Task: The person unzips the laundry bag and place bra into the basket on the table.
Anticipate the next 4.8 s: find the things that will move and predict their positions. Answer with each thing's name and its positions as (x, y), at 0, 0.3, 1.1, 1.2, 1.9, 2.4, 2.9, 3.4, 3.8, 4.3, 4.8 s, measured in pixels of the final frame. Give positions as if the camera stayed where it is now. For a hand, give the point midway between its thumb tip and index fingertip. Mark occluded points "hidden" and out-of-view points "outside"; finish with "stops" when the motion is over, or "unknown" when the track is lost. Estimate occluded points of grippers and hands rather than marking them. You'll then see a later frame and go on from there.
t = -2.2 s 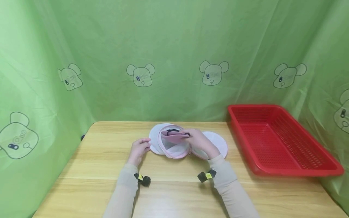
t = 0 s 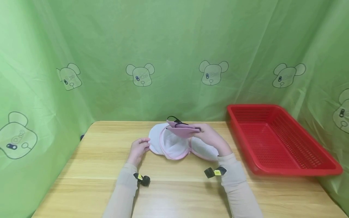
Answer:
pink bra with black straps: (182, 129) (182, 129) (189, 127) (189, 127) (196, 128) (203, 127) (214, 125) (229, 123) (239, 122) (250, 119) (263, 116)
right hand: (195, 130) (196, 129) (202, 128) (202, 128) (210, 128) (217, 129) (228, 127) (241, 125) (252, 125) (263, 123) (273, 120)

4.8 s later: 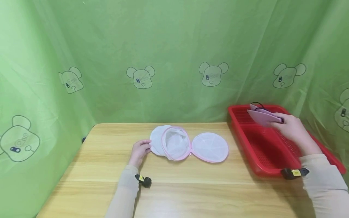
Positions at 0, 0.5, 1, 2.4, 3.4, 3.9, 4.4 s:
pink bra with black straps: (263, 116) (266, 116) (268, 115) (263, 119) (260, 123) (259, 126) (258, 129)
right hand: (274, 120) (276, 119) (278, 119) (272, 121) (269, 125) (269, 126) (268, 129)

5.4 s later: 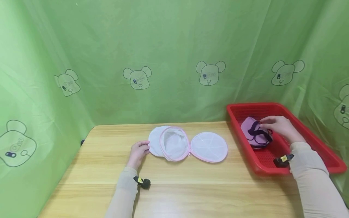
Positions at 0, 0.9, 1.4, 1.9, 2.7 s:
right hand: (267, 123) (268, 119) (268, 116) (267, 113) unknown

